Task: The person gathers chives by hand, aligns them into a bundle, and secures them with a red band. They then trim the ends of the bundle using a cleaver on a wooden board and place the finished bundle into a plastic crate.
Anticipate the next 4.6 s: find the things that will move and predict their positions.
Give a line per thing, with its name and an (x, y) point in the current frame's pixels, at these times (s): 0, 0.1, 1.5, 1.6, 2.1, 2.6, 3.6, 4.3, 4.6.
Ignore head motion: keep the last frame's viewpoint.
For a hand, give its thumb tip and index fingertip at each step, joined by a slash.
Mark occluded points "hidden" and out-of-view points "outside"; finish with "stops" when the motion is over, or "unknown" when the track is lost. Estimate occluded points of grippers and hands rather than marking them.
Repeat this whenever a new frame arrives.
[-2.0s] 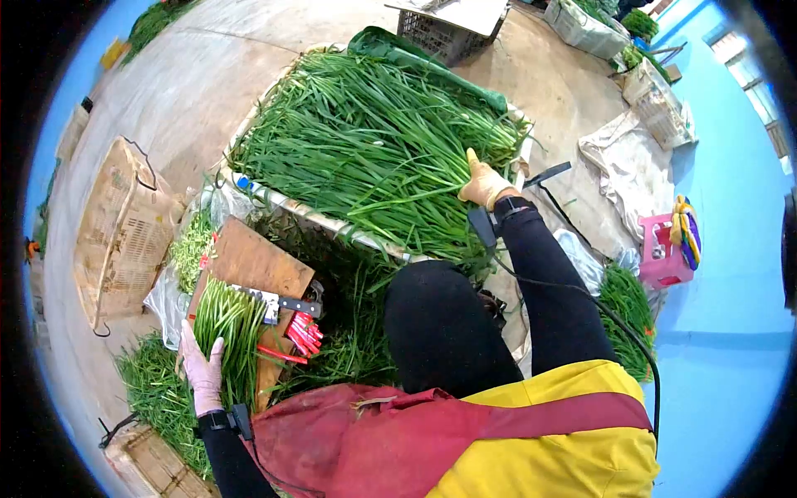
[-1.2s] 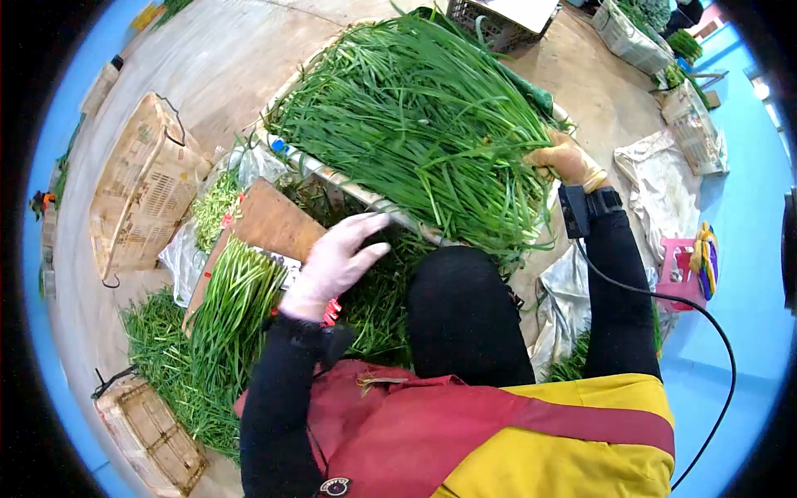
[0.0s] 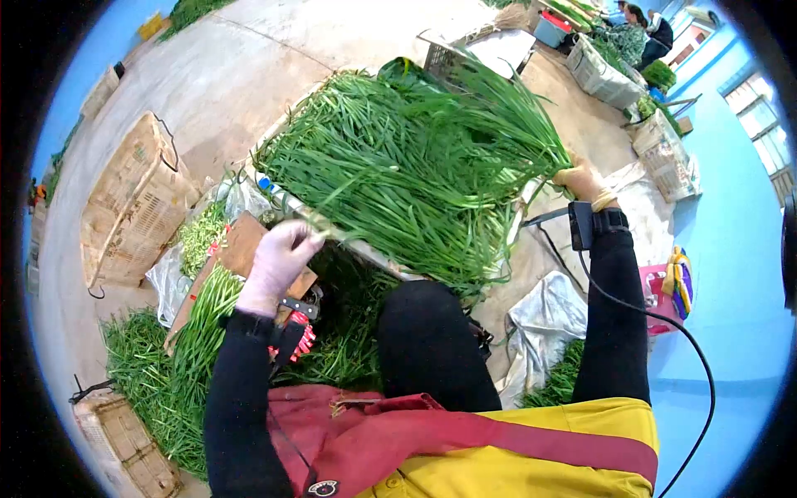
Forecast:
handful of green chives: (513, 115) (530, 117) (221, 400) (218, 405) (225, 409) (231, 440) (236, 418) (232, 436) (244, 441)
left hand: (322, 235)/(312, 238) (321, 293)/(314, 299) (139, 480)/(140, 468) (152, 460)/(157, 451) (158, 466)/(174, 463) (167, 490)/(170, 477) outside outside (222, 485)/(210, 472)
right hand: (553, 174)/(548, 158) (564, 173)/(557, 162) (324, 434)/(269, 400) (321, 436)/(266, 405) (322, 424)/(269, 397) (314, 443)/(261, 420) (319, 428)/(275, 417) (323, 446)/(272, 427) (324, 453)/(273, 433)

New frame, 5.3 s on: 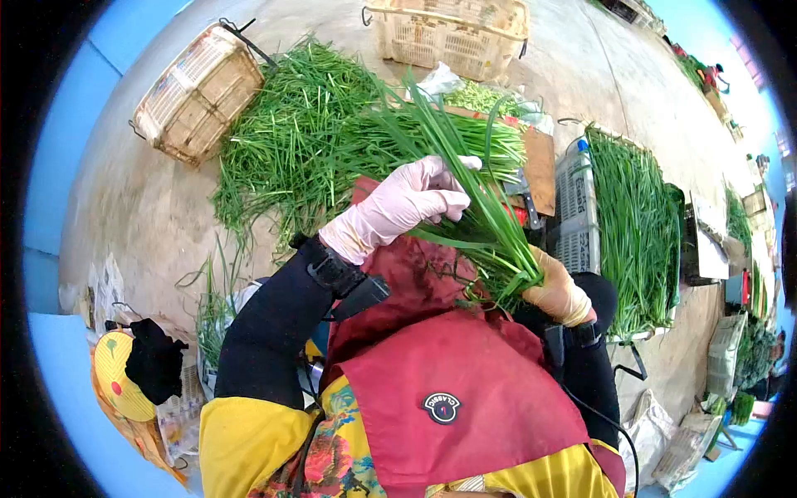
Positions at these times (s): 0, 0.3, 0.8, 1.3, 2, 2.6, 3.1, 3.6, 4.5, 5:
handful of green chives: (479, 212) (472, 211) (462, 204) (511, 187) (457, 194) (564, 198) (429, 192) (359, 212) (335, 204) (348, 206)
left hand: (464, 200)/(478, 174) (446, 164)/(459, 167) (272, 90)/(286, 97) (356, 198)/(371, 196) (452, 141)/(463, 124) (608, 187)/(595, 213) (353, 56)/(380, 66) (278, 156)/(298, 155) (286, 162)/(303, 164) (275, 169)/(297, 173)
right hand: (508, 286)/(504, 242) (510, 287)/(503, 242) (520, 290)/(512, 247) (541, 280)/(535, 247) (509, 291)/(514, 242) (616, 260)/(589, 184) (558, 249)/(504, 254) (567, 273)/(549, 266) (426, 251)/(407, 241) (517, 290)/(520, 283)

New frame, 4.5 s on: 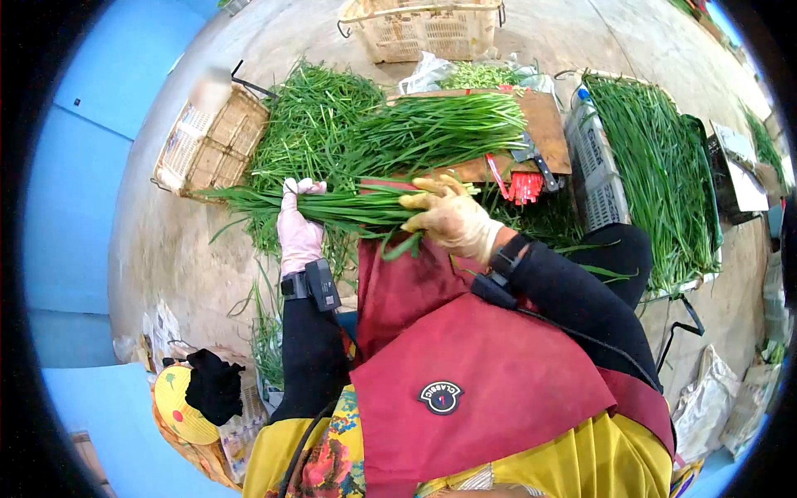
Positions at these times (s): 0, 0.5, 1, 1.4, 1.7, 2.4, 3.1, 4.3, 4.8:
handful of green chives: (339, 207) (353, 207) (355, 209) (352, 213) (360, 212) (349, 214) (357, 219) (359, 232) (361, 230)
left hand: (285, 180)/(301, 178) (280, 188)/(301, 187) (284, 192)/(301, 195) (281, 199)/(297, 199) (279, 199)/(296, 196) (299, 195)/(322, 195) (286, 206)/(301, 205) (280, 233)/(299, 227) (284, 237)/(300, 232)
right hand: (430, 231)/(408, 225) (543, 256)/(546, 249) (436, 202)/(434, 209) (537, 191)/(530, 201) (595, 132)/(582, 128) (471, 190)/(464, 177) (440, 228)/(460, 213) (444, 237)/(458, 239) (469, 235)/(481, 235)

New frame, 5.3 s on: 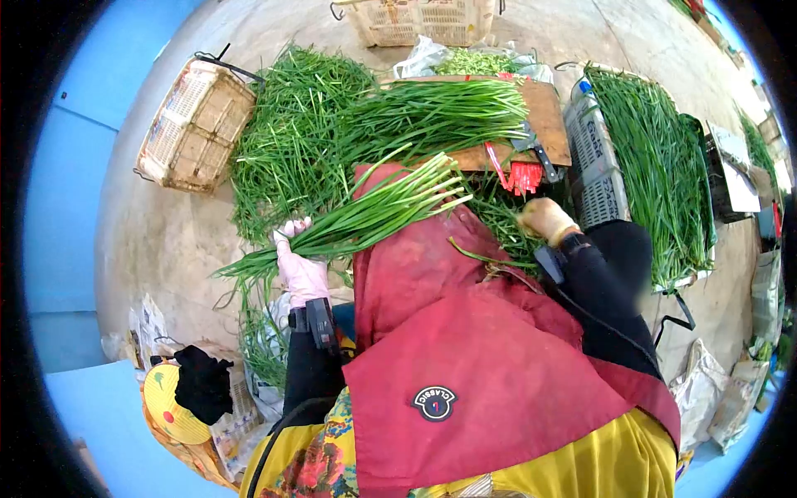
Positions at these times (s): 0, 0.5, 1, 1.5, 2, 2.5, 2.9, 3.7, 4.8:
handful of green chives: (355, 220) (354, 221) (358, 220) (357, 220) (354, 224) (349, 226) (342, 229) (325, 155) (413, 253)
left hand: (273, 229)/(289, 225) (273, 227)/(290, 221) (278, 226)/(295, 220) (276, 224)/(294, 218) (272, 224)/(289, 219) (259, 223)/(280, 221) (259, 219)/(284, 216) (271, 100)/(312, 104) (284, 260)/(295, 239)
right hand: (518, 218)/(517, 215) (434, 190)/(431, 198) (449, 211)/(445, 215) (481, 205)/(481, 192) (471, 222)/(472, 227) (458, 174)/(455, 162) (489, 196)/(496, 196) (507, 233)/(498, 232) (461, 189)/(450, 176)

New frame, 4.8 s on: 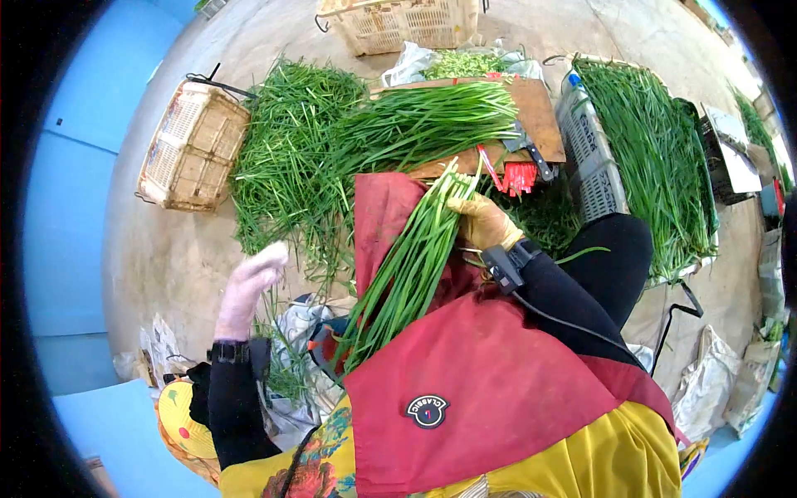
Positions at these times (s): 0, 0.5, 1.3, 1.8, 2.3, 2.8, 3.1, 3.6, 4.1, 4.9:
handful of green chives: (408, 264) (417, 243) (433, 248) (431, 247) (419, 251) (407, 247) (406, 227) (387, 194) (406, 133) (436, 90)
left hand: (284, 278)/(293, 257) (422, 216)/(439, 172) (462, 248)/(461, 224) (455, 248)/(459, 226) (443, 232)/(464, 212) (423, 221)/(444, 207) (412, 195)/(440, 192) (398, 137)/(422, 127) (429, 147)/(441, 133) (469, 116)/(469, 68)
right hand: (451, 197)/(440, 184) (455, 203)/(434, 170) (478, 182)/(483, 160) (549, 146)/(533, 155) (505, 180)/(493, 189) (494, 216)/(486, 228) (502, 210)/(480, 213) (416, 236)/(392, 222) (476, 168)/(455, 101) (503, 101)/(491, 85)

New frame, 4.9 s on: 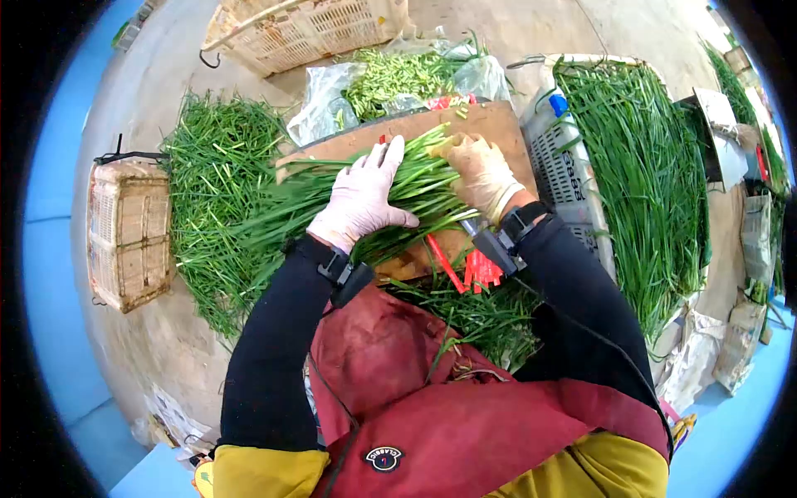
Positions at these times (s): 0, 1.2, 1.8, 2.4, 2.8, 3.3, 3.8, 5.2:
single chive stalk: hidden hidden hidden hidden (441, 332) (437, 327) (352, 177) hidden
left hand: (410, 220)/(400, 134) (412, 217)/(389, 142) (411, 217)/(389, 143) (413, 216)/(392, 145) (410, 216)/(392, 146) (410, 224)/(388, 146) stops
right hand: (458, 176)/(438, 150) (426, 316)/(421, 303) (481, 306)/(488, 302) (485, 312)/(483, 306) (522, 325)/(512, 315) (632, 362)/(619, 325) (438, 164)/(430, 159) (464, 299)/(437, 257)

